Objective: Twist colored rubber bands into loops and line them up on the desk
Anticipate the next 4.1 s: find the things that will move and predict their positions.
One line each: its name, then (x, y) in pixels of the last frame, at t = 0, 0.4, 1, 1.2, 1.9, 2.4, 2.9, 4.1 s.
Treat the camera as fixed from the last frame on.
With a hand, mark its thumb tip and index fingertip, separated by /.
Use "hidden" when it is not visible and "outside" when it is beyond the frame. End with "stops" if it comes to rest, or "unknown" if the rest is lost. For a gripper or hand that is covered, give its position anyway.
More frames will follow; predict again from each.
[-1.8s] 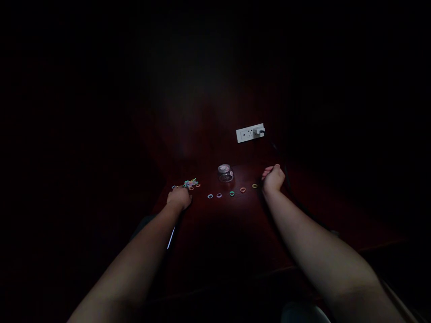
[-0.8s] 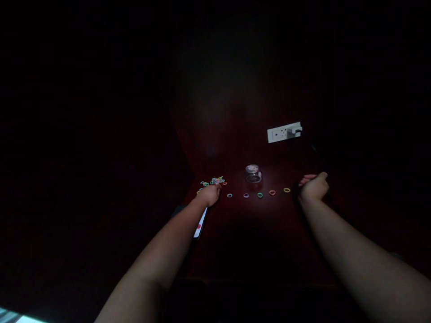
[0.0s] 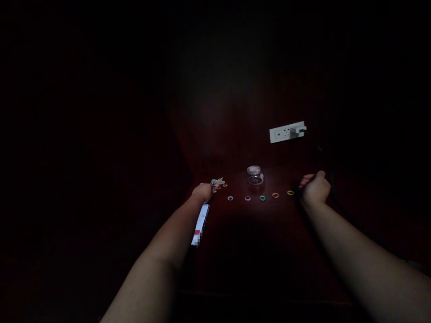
pink rubber band: hidden hidden (227, 189) (242, 196) (252, 221) stops
left hand: (216, 191)/(214, 192) (213, 186)/(211, 188) (225, 189)/(225, 189) (240, 196)/(241, 197) (249, 221)/(251, 220) (252, 223)/(252, 221) (255, 225)/(252, 221) (255, 224)/(253, 222)
right hand: (322, 173)/(306, 177) (322, 172)/(305, 177) (319, 169)/(303, 177) (295, 173)/(291, 182) (251, 223)/(254, 226) (254, 219)/(257, 226) (253, 223)/(257, 225) (254, 226)/(256, 224)

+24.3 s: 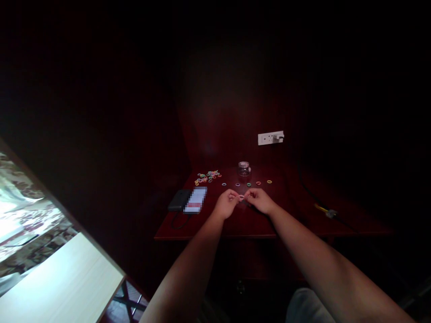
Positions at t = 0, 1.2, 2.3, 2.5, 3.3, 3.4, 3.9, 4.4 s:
pink rubber band: (242, 197) (230, 183) hidden hidden (230, 185) stops
pinkish rubber band: hidden hidden hidden hidden hidden hidden (236, 182) (245, 194)
left hand: (240, 197)/(239, 197) (228, 182)/(229, 182) (233, 191)/(234, 186) (234, 191)/(234, 186) (214, 182)/(214, 183) (213, 181)/(214, 182) (235, 183)/(235, 181) (247, 198)/(244, 194)

